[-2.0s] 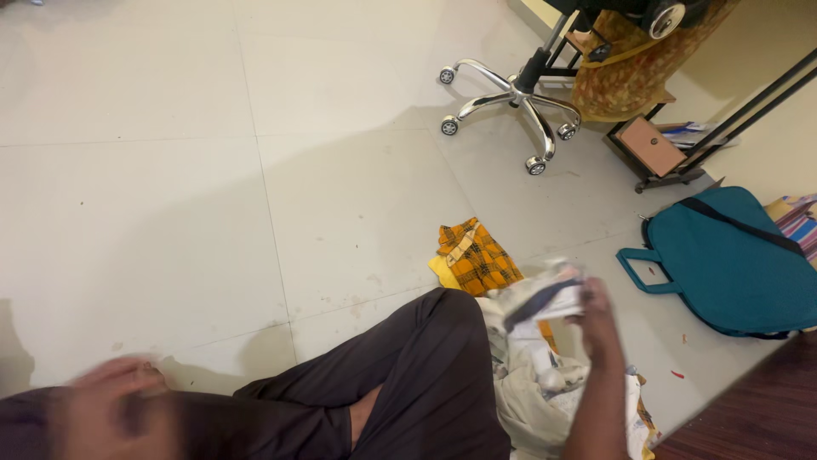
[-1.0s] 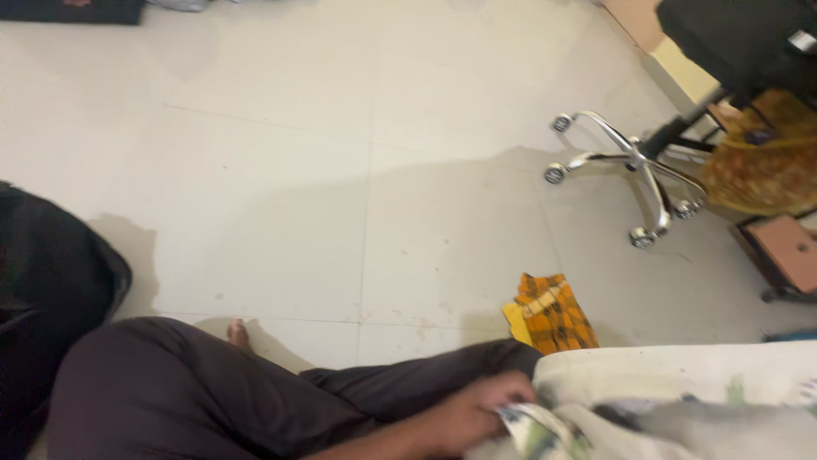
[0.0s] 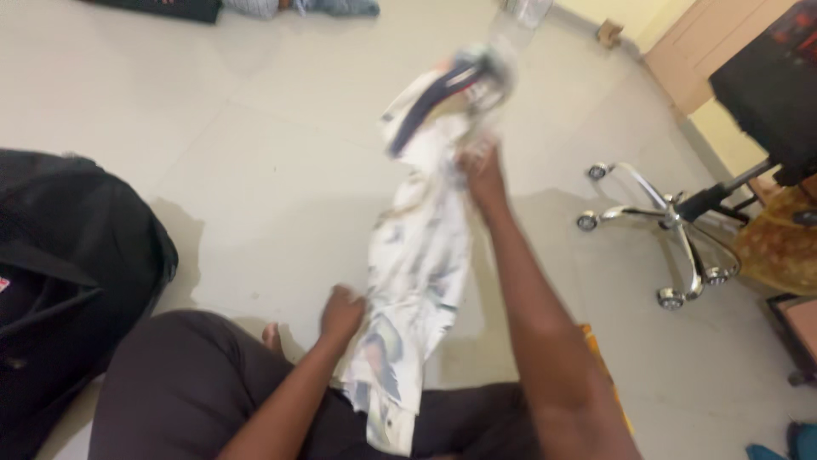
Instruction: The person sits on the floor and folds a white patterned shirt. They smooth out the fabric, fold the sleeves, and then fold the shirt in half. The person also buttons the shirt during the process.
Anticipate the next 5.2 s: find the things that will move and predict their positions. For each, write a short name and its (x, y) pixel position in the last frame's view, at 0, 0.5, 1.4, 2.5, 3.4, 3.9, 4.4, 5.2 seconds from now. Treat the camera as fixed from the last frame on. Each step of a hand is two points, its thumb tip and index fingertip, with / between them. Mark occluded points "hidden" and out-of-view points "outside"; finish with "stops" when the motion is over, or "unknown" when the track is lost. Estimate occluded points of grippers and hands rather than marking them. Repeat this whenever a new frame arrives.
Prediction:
white patterned shirt: (419, 249) (399, 251) (416, 253) (413, 263) (413, 243) (414, 254) (408, 249) (410, 259)
left hand: (363, 301)/(344, 291) (392, 310)/(355, 294) (340, 296)/(327, 298) (403, 332)/(401, 320) (416, 276)/(416, 266) (350, 259)/(344, 257) (481, 247)/(481, 236) (416, 236)/(411, 220)
right hand: (468, 155)/(483, 138) (439, 318)/(448, 315) (544, 302)/(561, 297) (452, 319)/(457, 316) (517, 281)/(518, 287) (520, 296)/(534, 294) (480, 308)/(478, 281) (490, 279)/(494, 268)

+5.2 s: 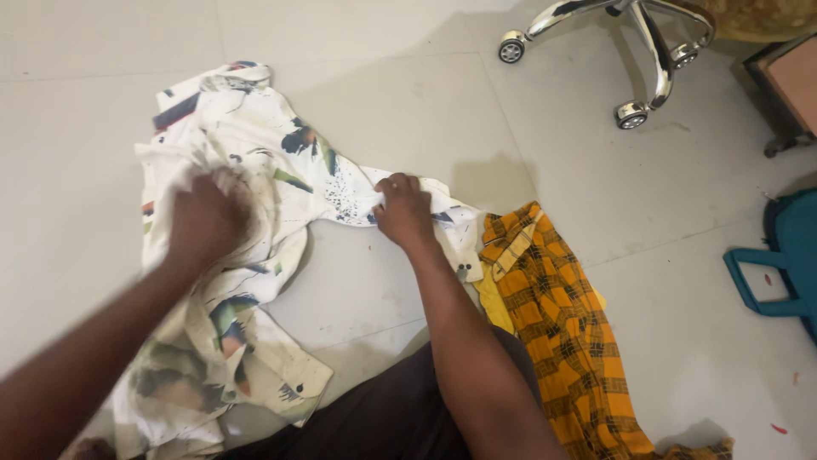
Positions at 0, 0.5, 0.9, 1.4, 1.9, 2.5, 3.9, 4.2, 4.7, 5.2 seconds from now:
white patterned shirt: (243, 243) (250, 219) (223, 226) (212, 255) (217, 242) (202, 223) (209, 262) (199, 243) (248, 191) (238, 156)
left hand: (240, 199)/(224, 177) (238, 238)/(220, 218) (216, 327)/(183, 311) (204, 343)/(211, 330) (219, 351)/(153, 320) (151, 247)/(168, 222) (25, 260)/outside (97, 240)/(76, 219) (86, 190)/(33, 156) (154, 200)/(117, 192)
right hand: (374, 211)/(376, 191) (367, 192)/(382, 172) (272, 365)/(280, 335) (292, 312)/(309, 322) (326, 280)/(328, 275) (150, 443)/(137, 377) (268, 389)/(261, 363) (307, 225)/(329, 199) (359, 133)/(397, 103) (346, 187)/(349, 201)

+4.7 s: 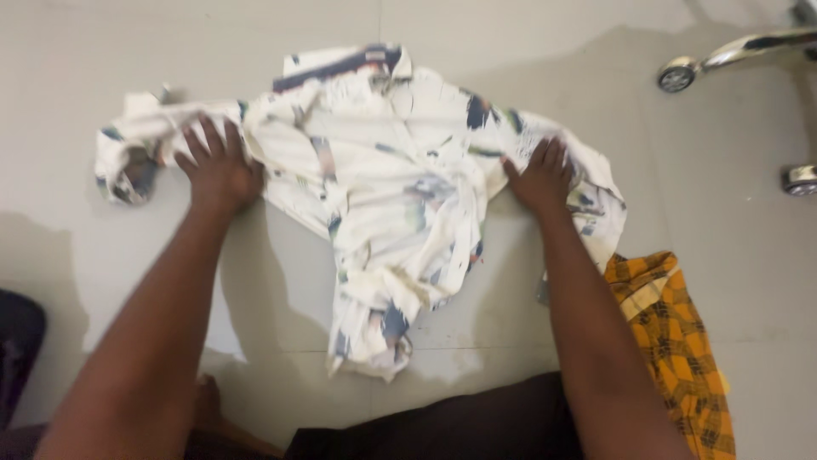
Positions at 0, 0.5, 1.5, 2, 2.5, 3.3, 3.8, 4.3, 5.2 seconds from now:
white patterned shirt: (389, 192) (404, 160) (410, 191) (408, 229) (406, 244) (410, 251) (398, 242) (389, 247) (386, 249)
left hand: (259, 160)/(226, 120) (321, 184)/(294, 170) (373, 247)/(373, 246) (325, 298)/(319, 300) (312, 306)/(319, 308) (260, 276)/(253, 273) (226, 272)/(205, 269) (291, 302)/(244, 288) (290, 309)/(265, 276)
right hand: (506, 159)/(548, 138) (490, 212)/(487, 226) (484, 279)/(484, 272) (508, 316)/(509, 315) (497, 306)/(509, 292) (564, 280)/(558, 254) (566, 292)/(562, 273) (427, 353)/(422, 321) (425, 339)/(428, 321)

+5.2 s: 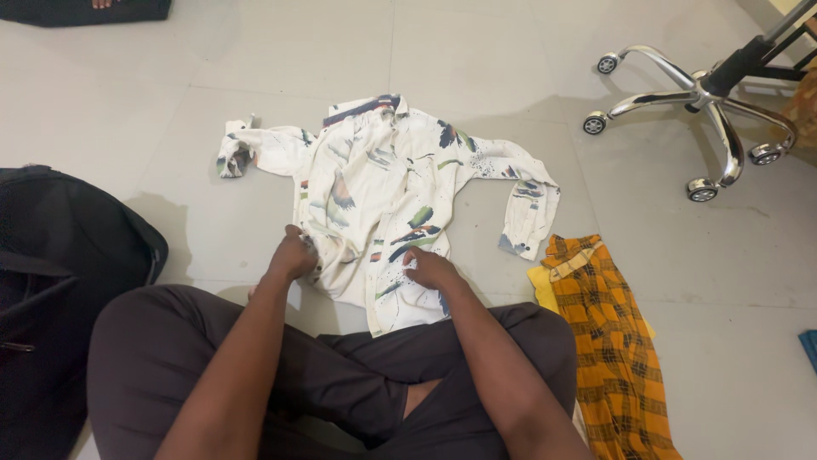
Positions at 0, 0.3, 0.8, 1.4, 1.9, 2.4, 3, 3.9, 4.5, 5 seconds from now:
white patterned shirt: (380, 211) (381, 202) (392, 191) (377, 202) (376, 208) (374, 208) (367, 201) (373, 199) (382, 192) (379, 190)
left hand: (313, 255)/(297, 232) (319, 252)/(313, 235) (310, 236)/(317, 230) (283, 237)/(279, 241) (267, 246)/(255, 235) (336, 233)/(318, 204) (301, 169)/(294, 171) (321, 105)/(303, 99) (394, 109)/(391, 96) (381, 136)/(375, 121)
right hand: (406, 272)/(409, 262) (400, 253)/(400, 250) (375, 255)/(375, 246) (386, 263)/(386, 251) (381, 296)/(369, 283) (413, 238)/(433, 214) (421, 211)/(431, 211) (411, 197)/(417, 198) (412, 202)/(418, 202) (422, 199)/(424, 194)

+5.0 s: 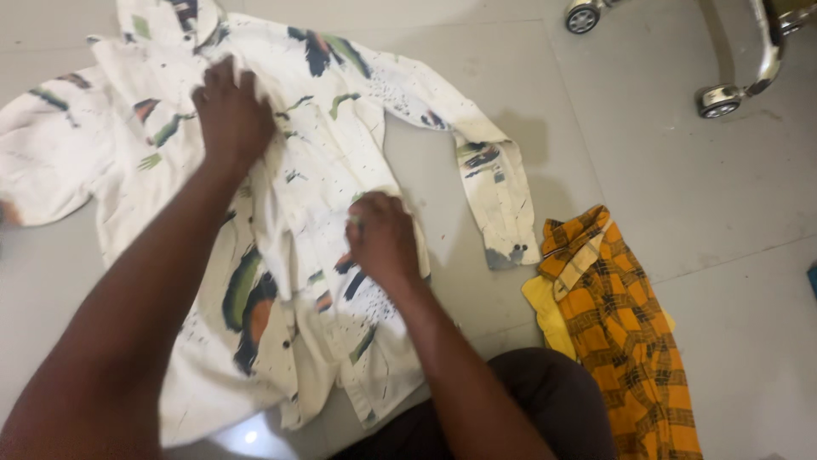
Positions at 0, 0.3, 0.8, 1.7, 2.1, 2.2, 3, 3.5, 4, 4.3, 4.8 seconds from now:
white patterned shirt: (281, 211) (254, 228) (268, 220) (250, 245) (264, 241) (266, 236) (269, 273) (279, 275) (266, 269) (265, 259) (278, 245)
left hand: (266, 105)/(249, 77) (249, 288)/(248, 266) (214, 366)/(216, 337) (176, 365)/(127, 338) (187, 399)/(167, 348) (180, 395)/(157, 350) (220, 418)/(228, 386) (282, 440)/(289, 425) (235, 359)/(180, 320) (261, 319)/(216, 284) (262, 214)/(260, 204)
right hand: (353, 225)/(355, 214) (351, 232)/(353, 226) (359, 352)/(360, 314) (376, 329)/(367, 314) (438, 346)/(438, 316) (441, 327)/(440, 310) (426, 324)/(424, 319) (362, 420)/(357, 417) (377, 324)/(392, 272) (333, 362)/(355, 309) (343, 350)/(347, 327)

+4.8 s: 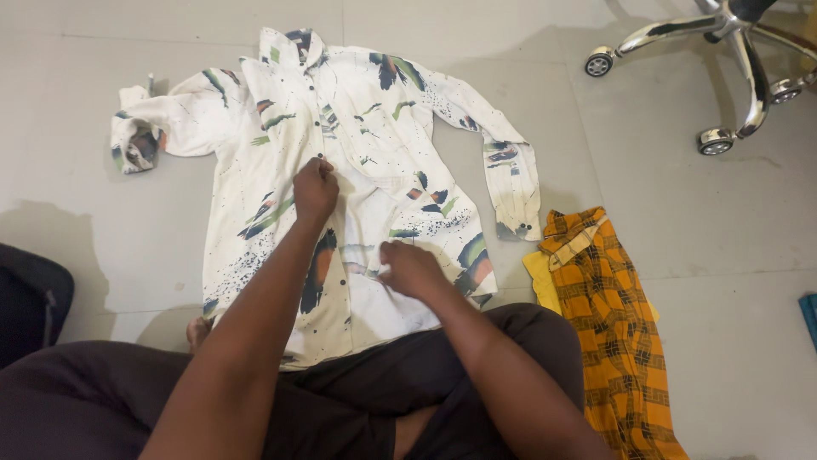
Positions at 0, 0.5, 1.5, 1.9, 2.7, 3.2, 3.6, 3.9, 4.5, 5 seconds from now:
white patterned shirt: (342, 198) (339, 204) (338, 201) (334, 200) (336, 196) (332, 179) (330, 182) (334, 180) (323, 198) (326, 193)
left hand: (331, 177)/(330, 171) (343, 194)/(325, 162) (340, 194)/(319, 163) (340, 186)/(317, 155) (346, 116)/(327, 93) (314, 184)/(307, 162) (243, 250)/(201, 245) (231, 253)/(205, 250) (232, 278)/(218, 257) (337, 292)/(319, 274)
right hand: (383, 278)/(386, 263) (369, 279)/(380, 275) (376, 286)/(376, 275) (380, 370)/(374, 354) (358, 368)/(353, 359) (408, 280)/(411, 279) (439, 252)/(454, 245) (460, 243)/(463, 243) (448, 256)/(454, 244) (386, 273)/(390, 252)

